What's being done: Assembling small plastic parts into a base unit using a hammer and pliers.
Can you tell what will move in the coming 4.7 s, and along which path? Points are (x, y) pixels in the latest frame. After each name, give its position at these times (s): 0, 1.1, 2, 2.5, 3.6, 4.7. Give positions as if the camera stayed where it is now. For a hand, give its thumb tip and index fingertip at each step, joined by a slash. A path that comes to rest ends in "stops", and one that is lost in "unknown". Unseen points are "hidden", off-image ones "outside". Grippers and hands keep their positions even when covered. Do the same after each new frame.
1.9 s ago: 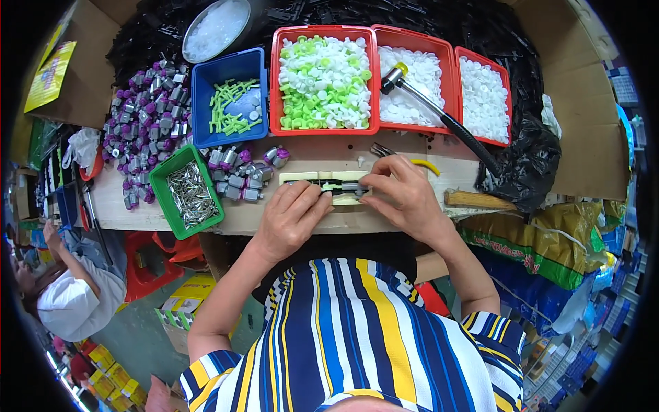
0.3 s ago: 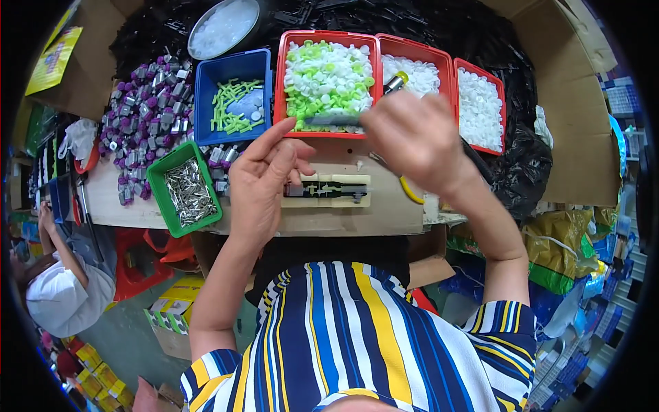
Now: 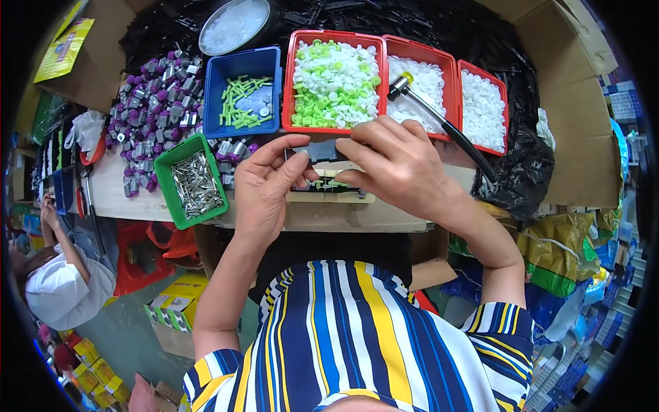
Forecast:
mallet with black handle and yellow-black head: (443, 122) (443, 122) (448, 120) (410, 210) (380, 198) (420, 215)
black plastic housing cover: (321, 152) (318, 184) (333, 182) (332, 182) (331, 179) (327, 180)
left hand: (301, 153)/(306, 137) (295, 195)/(291, 177) (326, 196)/(332, 186) (325, 198)/(332, 187) (338, 204)/(340, 187) (313, 201)/(319, 184)
right hand: (351, 170)/(347, 146) (340, 196)/(341, 178) (470, 150)/(468, 128) (423, 223)/(422, 202) (394, 208)/(390, 190) (414, 224)/(417, 205)

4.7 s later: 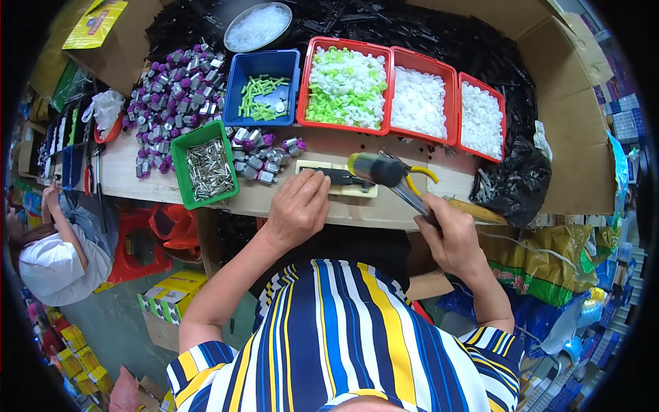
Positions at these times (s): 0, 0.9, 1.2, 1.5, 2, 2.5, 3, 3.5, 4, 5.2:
mallet with black handle and yellow-black head: (420, 206) (451, 132) (445, 133) stops
yellow-handled pliers: (408, 171) (408, 171) (408, 171) (413, 176) (401, 176) (395, 186) (392, 188) (396, 204) (372, 237) (404, 174)
black plastic base housing with gears: (336, 181) (336, 181) (360, 182) (360, 169) (346, 183) (345, 196) (346, 185) (343, 195) (325, 241) hidden
black plastic housing cover: (335, 176) (347, 177) (360, 179) (359, 166) (343, 180) (342, 195) (344, 184) (342, 193) (325, 238) hidden
left hand: (320, 196)/(327, 179) (340, 193)/(344, 178) (355, 192)/(362, 175) (351, 175)/(358, 158) (347, 175)/(358, 162) (351, 181)/(361, 175) (362, 195)/(365, 170) (358, 202)/(360, 179) (327, 251)/(340, 249) (217, 16)/(194, 8)
right hand: (414, 220)/(418, 202) (453, 148)/(458, 134) (433, 170)/(443, 153) (420, 194)/(423, 182) (417, 196)/(407, 178) (415, 203)/(399, 181) (405, 210)/(399, 191) (404, 220)/(404, 212) (389, 241)/(385, 234) (408, 200)/(414, 180)

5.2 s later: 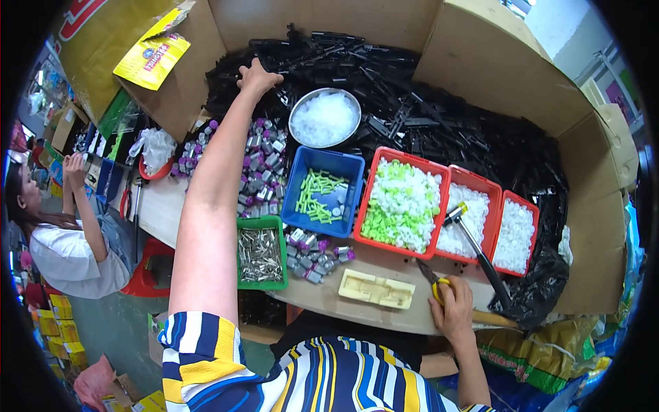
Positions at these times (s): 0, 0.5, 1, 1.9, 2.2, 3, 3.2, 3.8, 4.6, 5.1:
black plastic base housing: hidden hidden (233, 89) (258, 152) (256, 155) (380, 285) (373, 298) (378, 289) (376, 287) (371, 292)
black plastic housing half: hidden hidden (235, 92) (269, 158) (245, 171) (249, 157) stops
left hand: (279, 79)/(256, 61) (248, 72)/(241, 64) (213, 110)/(219, 91) (248, 172)/(248, 155) (252, 171)/(246, 154) (339, 270)/(364, 262) (350, 288)/(372, 278) (352, 293)/(359, 281) (358, 303)/(361, 282) (338, 278)/(336, 258)
right hand: (433, 301)/(443, 285) (431, 299)/(440, 284) (433, 296)/(441, 282) (435, 294)/(443, 280) (435, 293)/(443, 279) (402, 287)/(404, 262) (397, 294)/(397, 279) (397, 299)/(398, 280) (403, 303)/(398, 281) (346, 254)/(351, 243)

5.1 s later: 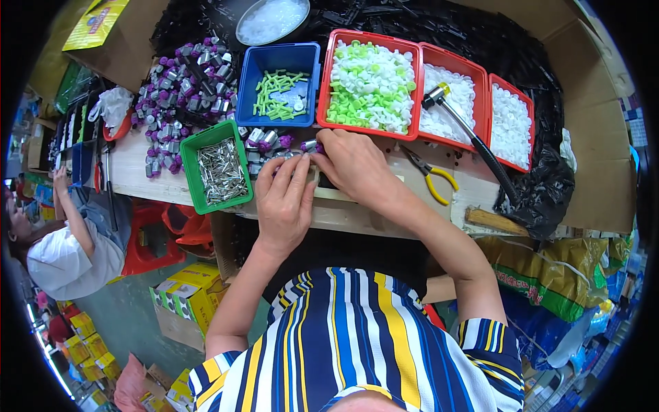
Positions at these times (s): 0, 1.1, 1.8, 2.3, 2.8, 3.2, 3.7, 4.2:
small silver motor with purple cap: (312, 147) (345, 175) (330, 187) (329, 180) stops
left hand: (313, 185)/(305, 159) (338, 190)/(340, 171) (330, 197)/(339, 192) (317, 202)/(316, 186) (330, 204)/(329, 187) (306, 200)/(307, 180) (228, 170)/(223, 161) (213, 164)/(213, 163)
right hand: (318, 156)/(322, 144) (348, 189)/(350, 155) (341, 200)/(343, 182) (338, 191)/(337, 174) (344, 191)/(340, 177) (364, 106)/(360, 102) (371, 101)/(368, 100) (361, 106)/(361, 102)

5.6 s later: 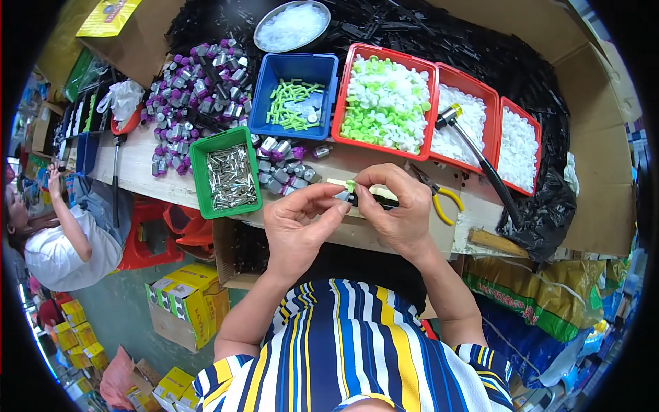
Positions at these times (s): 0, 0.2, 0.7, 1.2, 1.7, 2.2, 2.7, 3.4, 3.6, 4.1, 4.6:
small green plastic gear: (351, 186) (355, 188) (350, 208) (366, 204) (356, 200) stops
thin metal axle pin: (348, 198) (352, 198) (352, 207) (365, 201) (357, 199) stops
left hand: (339, 208)/(337, 185) (343, 208)/(342, 186) (350, 217)/(354, 194) (353, 216)/(353, 190) (348, 219)/(347, 198) (354, 215)/(354, 190) (352, 223)/(357, 203) (349, 220)/(355, 203) (350, 220)/(354, 202) (228, 179)/(226, 172) (230, 177)/(228, 172)
right hand: (360, 188)/(363, 181) (364, 192)/(365, 185) (362, 210)/(362, 203) (375, 206)/(375, 198) (366, 206)/(368, 198) (368, 206)/(370, 198) (369, 204)/(368, 196) (414, 173)/(414, 166) (448, 143)/(446, 136) (452, 142)/(449, 135) (426, 171)/(427, 166)

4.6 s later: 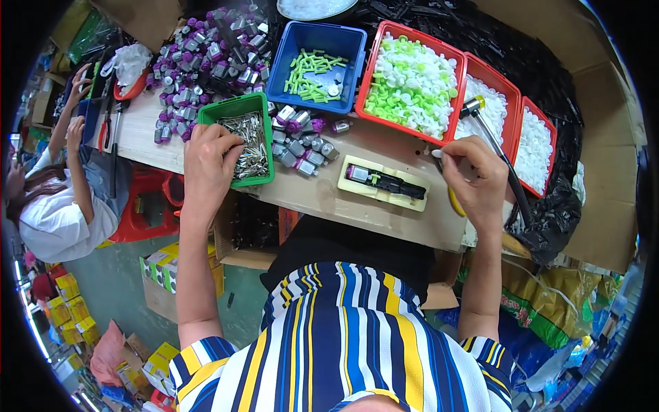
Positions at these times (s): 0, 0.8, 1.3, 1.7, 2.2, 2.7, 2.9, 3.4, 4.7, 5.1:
small white plastic gear: (437, 153) (381, 165) (380, 184) (379, 185) (378, 191) (379, 195) (387, 187) (382, 184) hidden (376, 184)
thin metal axle pin: hidden (301, 167) (378, 191) (376, 191) (378, 193) (381, 196) (387, 185) (382, 183) hidden (377, 181)
left hand: (237, 147)/(235, 142) (294, 172)/(294, 163) (375, 197)/(371, 188) (372, 196)/(365, 185) (374, 196)/(373, 175) (380, 208)/(385, 182) (372, 207)/(372, 174) (368, 210)/(377, 194) (356, 204)/(370, 191) (348, 196)/(360, 184)
right hand: (447, 158)/(448, 152) (391, 172)/(394, 168) (387, 192)/(392, 186) (386, 190)/(393, 183) (387, 200)/(390, 191) (390, 204)/(391, 197) (394, 194)/(395, 188) (390, 191)/(392, 184) (382, 203)/(380, 187) (500, 168)/(500, 157)

